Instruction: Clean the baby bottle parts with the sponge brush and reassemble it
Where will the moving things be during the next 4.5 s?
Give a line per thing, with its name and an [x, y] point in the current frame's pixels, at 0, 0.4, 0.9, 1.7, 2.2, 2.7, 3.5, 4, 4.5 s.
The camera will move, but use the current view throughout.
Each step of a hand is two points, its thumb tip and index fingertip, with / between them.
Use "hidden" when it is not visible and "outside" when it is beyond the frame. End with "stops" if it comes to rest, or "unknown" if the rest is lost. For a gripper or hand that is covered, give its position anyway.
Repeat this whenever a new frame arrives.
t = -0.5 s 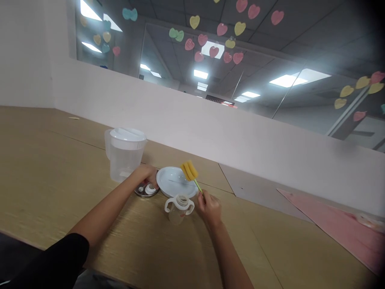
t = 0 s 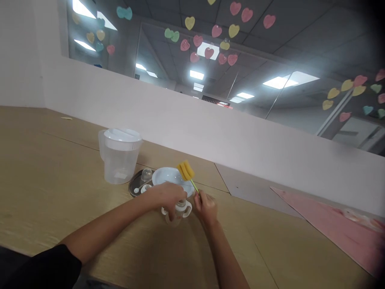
clear baby bottle with white handles: [177, 214] [183, 210] [168, 163] [177, 171] [164, 152] [176, 165] [176, 213] stops
yellow sponge brush: [189, 176] [200, 171] [183, 173] [187, 182] [191, 173] [196, 187] stops
left hand: [172, 217]/[182, 201] [175, 212]/[189, 196] [166, 164]/[176, 158] [177, 172]/[188, 172] [167, 159]/[177, 159] [182, 169]/[179, 148] [179, 217]/[191, 198] [170, 171]/[167, 169] [151, 184]/[152, 183]
right hand: [198, 193]/[196, 194] [205, 193]/[202, 189] [196, 194]/[192, 186] [195, 194]/[191, 187] [203, 194]/[200, 188] [202, 198]/[200, 198] [196, 192]/[201, 193] [198, 191]/[205, 187] [199, 193]/[205, 188]

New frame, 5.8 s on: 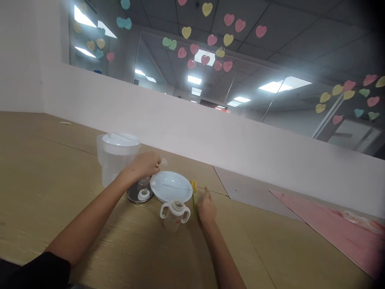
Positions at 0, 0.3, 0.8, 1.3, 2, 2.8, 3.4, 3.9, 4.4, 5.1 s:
weighted bottle straw: [161, 163] [168, 163] [171, 164] [172, 166] [173, 168] [172, 167] [173, 167] [174, 169] [172, 174] [168, 178]
left hand: [154, 167]/[155, 170] [163, 167]/[164, 167] [166, 166]/[168, 166] [167, 169]/[170, 168] [168, 170]/[171, 168] [169, 171]/[171, 170] [169, 171]/[173, 170] [170, 172]/[174, 169] [169, 172]/[169, 176] [165, 178]/[164, 183]
right hand: [203, 204]/[206, 188] [202, 206]/[204, 189] [199, 199]/[205, 188] [199, 197]/[203, 186] [198, 197]/[201, 186] [197, 197]/[197, 186] [195, 194]/[192, 189] [194, 190]/[192, 193] [190, 190]/[190, 188] [180, 227]/[176, 227]

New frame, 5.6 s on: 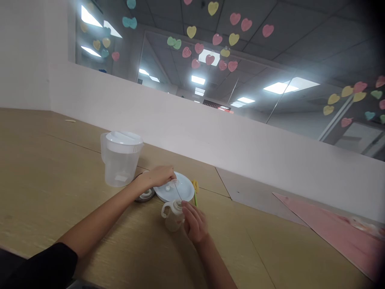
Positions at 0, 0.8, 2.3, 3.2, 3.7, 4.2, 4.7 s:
weighted bottle straw: [173, 180] [179, 186] [181, 187] [182, 189] [182, 186] [179, 180] [176, 171]
thin wire straw brush: [179, 193] [185, 195] [187, 191] [185, 191] [189, 192] [188, 189] [200, 195]
left hand: [172, 178]/[168, 185] [179, 183]/[173, 189] [183, 186]/[176, 191] [183, 188]/[178, 193] [183, 186]/[179, 191] [181, 178]/[183, 181] [174, 170]/[175, 173]
right hand: [185, 217]/[181, 208] [191, 210]/[188, 204] [190, 196]/[187, 190] [189, 195]/[186, 189] [196, 201]/[192, 198] [198, 204]/[194, 202] [208, 206]/[206, 204]

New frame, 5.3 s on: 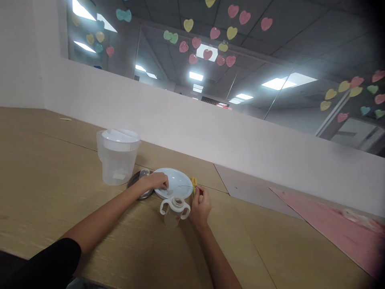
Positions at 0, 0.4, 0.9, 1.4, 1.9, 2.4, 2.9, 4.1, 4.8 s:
weighted bottle straw: [168, 189] [181, 169] [194, 183] [182, 197] [174, 215] [174, 215] [174, 215] [174, 215] [173, 218]
thin wire straw brush: [185, 186] [182, 187] [180, 187] [178, 186] [176, 186] [176, 186] hidden hidden hidden
white bottle collar with nipple: [144, 192] [144, 192] [144, 191] [144, 191] [145, 191] [157, 176] [186, 199] [196, 190] [179, 199]
left hand: [164, 187]/[167, 189] [180, 169]/[182, 170] [193, 182]/[195, 182] [180, 198]/[184, 201] [147, 189]/[150, 184] [156, 172]/[157, 173] [186, 191]/[184, 193] [184, 191]/[193, 178] [172, 211]/[186, 194]
right hand: [198, 189]/[196, 186] [195, 191]/[193, 192] [194, 191]/[192, 192] [194, 191]/[192, 192] [195, 190]/[194, 186] [206, 189]/[206, 180] [179, 200]/[189, 187] [189, 192]/[198, 184] [185, 197]/[184, 195]

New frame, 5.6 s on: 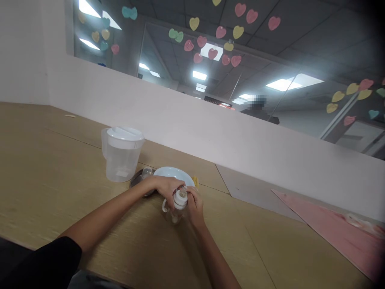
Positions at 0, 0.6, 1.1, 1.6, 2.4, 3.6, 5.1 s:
clear bottle cap: [147, 173] [147, 173] [147, 173] [147, 173] [147, 173] [148, 165] [185, 190]
left hand: [173, 210]/[182, 194] [173, 211]/[182, 194] [172, 209]/[180, 195] [173, 210]/[185, 191] [172, 209]/[183, 193] [155, 167]/[153, 166] [181, 196]/[189, 188]
right hand: [189, 191]/[181, 191] [194, 196]/[186, 195] [187, 202]/[180, 204] [182, 200]/[186, 186] [179, 198]/[184, 187] [178, 201]/[184, 189] [177, 200]/[188, 186]

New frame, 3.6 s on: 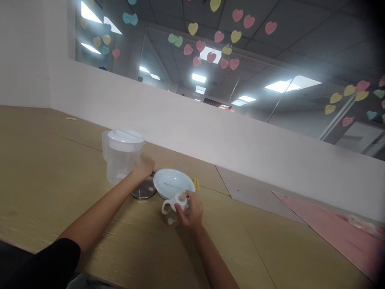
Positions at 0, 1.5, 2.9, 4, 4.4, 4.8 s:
clear bottle cap: [149, 167] [185, 192] [184, 194] stops
left hand: [155, 169]/[153, 168] [181, 199]/[189, 190] [178, 199]/[186, 190] [178, 205]/[182, 193] [181, 201]/[180, 194] [180, 202]/[184, 193]
right hand: [178, 204]/[184, 191] [177, 202]/[188, 188] [177, 203]/[188, 186] [171, 209]/[186, 188] [171, 208]/[186, 190] [173, 206]/[186, 189]

